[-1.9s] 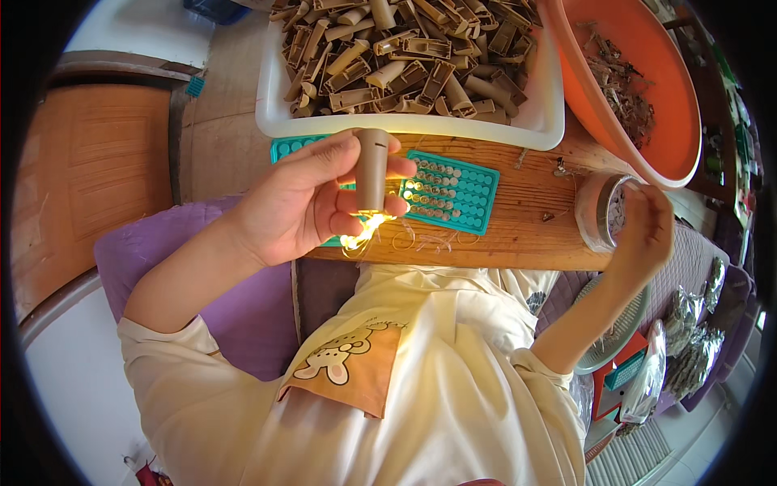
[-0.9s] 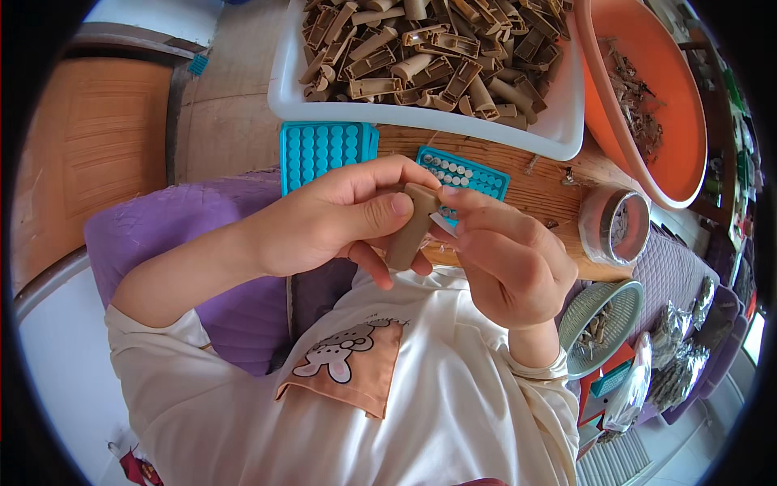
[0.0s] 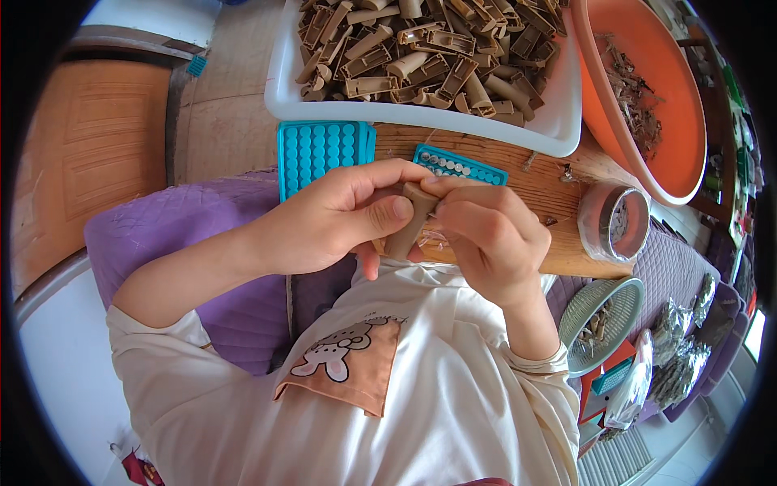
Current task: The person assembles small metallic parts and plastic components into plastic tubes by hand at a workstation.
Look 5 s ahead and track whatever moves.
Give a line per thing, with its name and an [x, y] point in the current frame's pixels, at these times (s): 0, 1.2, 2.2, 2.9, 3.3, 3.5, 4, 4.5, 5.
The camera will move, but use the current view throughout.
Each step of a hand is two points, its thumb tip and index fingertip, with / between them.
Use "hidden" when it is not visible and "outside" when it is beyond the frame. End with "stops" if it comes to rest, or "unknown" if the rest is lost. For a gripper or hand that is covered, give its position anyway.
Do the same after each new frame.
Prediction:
tan cork-shaped tube with string lights: [410, 221] [461, 205] [440, 233] [450, 237] hidden hidden hidden hidden hidden
tan plastic half-tube shell: [456, 77] [456, 77] [456, 77] [456, 77] [456, 77] [456, 77] [456, 77] [468, 60] [373, 165]
left hand: [418, 200]/[438, 188] [414, 255]/[404, 205] [423, 296]/[374, 220] [417, 262]/[364, 225] [381, 237]/[373, 228] [374, 222]/[369, 226] [369, 216]/[367, 219] [375, 216]/[361, 209] [384, 180]/[411, 166]
right hand: [435, 230]/[448, 217] [510, 197]/[447, 162] [506, 248]/[438, 198] [491, 250]/[457, 211] [627, 326]/[621, 334] [636, 331]/[624, 339] [655, 262]/[635, 254] [459, 62]/[480, 52] [449, 221]/[448, 204]

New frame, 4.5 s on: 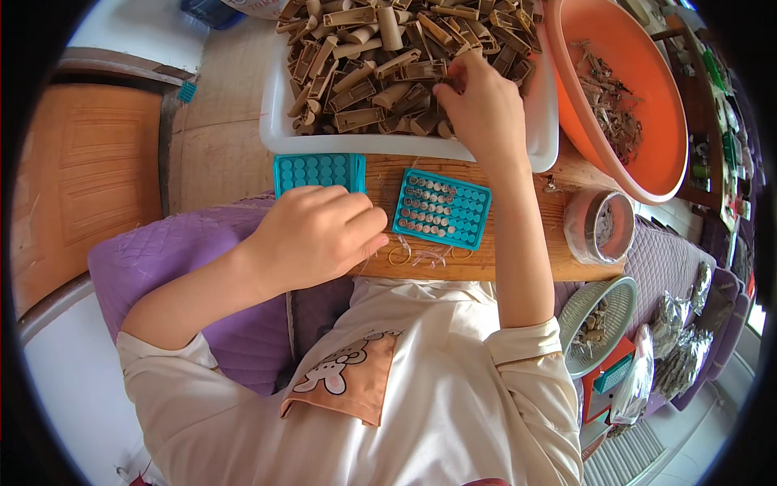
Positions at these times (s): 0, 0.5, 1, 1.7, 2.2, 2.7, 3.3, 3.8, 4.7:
tan plastic half-tube shell: [447, 87] [366, 195] [353, 214] [374, 270] [364, 261] [365, 263] [362, 261] [345, 218] [388, 231]
LED switch module with bundled wire: [535, 231] [535, 231] [535, 231] [454, 277] [405, 259] [404, 260] [405, 262] [411, 256] [400, 243]
left hand: [369, 240]/[356, 234] [375, 208]/[398, 193] [364, 190]/[378, 200] [419, 297]/[420, 256] [395, 278]/[399, 244] [403, 289]/[395, 254] [403, 298]/[393, 250] [338, 187]/[379, 200] [394, 260]/[390, 203]
right hand: [439, 90]/[458, 78] [436, 241]/[433, 226] [555, 239]/[551, 227] [472, 282]/[472, 261] [430, 276]/[423, 249] [421, 281]/[415, 254] [414, 278]/[425, 250] [415, 271]/[427, 250] [396, 262]/[414, 251]

